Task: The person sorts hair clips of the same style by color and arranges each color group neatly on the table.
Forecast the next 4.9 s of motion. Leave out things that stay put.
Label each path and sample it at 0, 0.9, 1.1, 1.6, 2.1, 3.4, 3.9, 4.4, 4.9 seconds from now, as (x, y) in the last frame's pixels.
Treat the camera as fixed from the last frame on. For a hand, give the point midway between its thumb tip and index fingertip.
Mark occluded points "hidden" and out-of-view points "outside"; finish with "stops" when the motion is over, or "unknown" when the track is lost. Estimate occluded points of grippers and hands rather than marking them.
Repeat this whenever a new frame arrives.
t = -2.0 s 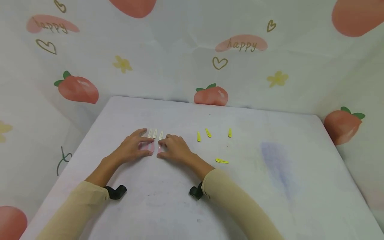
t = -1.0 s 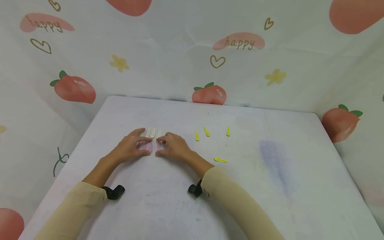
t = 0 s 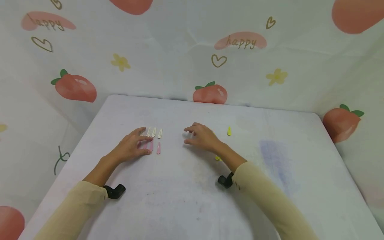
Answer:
yellow hair clip: (198, 135) (198, 135) (198, 135) (198, 135) (198, 135) (199, 133) (186, 139) (176, 147) (178, 148)
left hand: (148, 146) (148, 146) (148, 146) (150, 146) (178, 138) (198, 134) (185, 140) (174, 148) (177, 148)
right hand: (182, 137) (228, 130) (230, 129) (230, 130) stops

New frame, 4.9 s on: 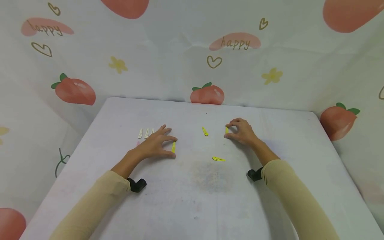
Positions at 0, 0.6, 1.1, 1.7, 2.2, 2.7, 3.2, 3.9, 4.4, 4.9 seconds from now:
yellow hair clip: (205, 132) (205, 132) (205, 132) (205, 132) (193, 142) (183, 148) stops
left hand: (174, 148) (199, 135) (204, 133) (204, 132) (192, 144) (181, 150) (179, 150) (203, 157) (212, 164) (216, 166)

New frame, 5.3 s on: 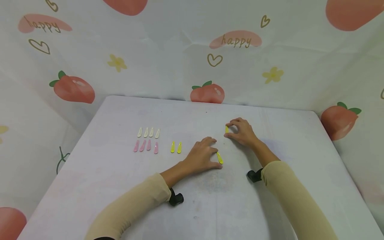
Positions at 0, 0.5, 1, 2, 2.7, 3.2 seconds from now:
yellow hair clip: (220, 158) (215, 157) (188, 148) stops
yellow hair clip: (227, 130) (227, 130) (227, 130) (201, 143) (191, 148) (191, 147)
left hand: (219, 160) (215, 159) (187, 150) (184, 150) stops
right hand: (225, 131) (225, 130) (225, 131) (198, 145) (187, 151) (187, 150)

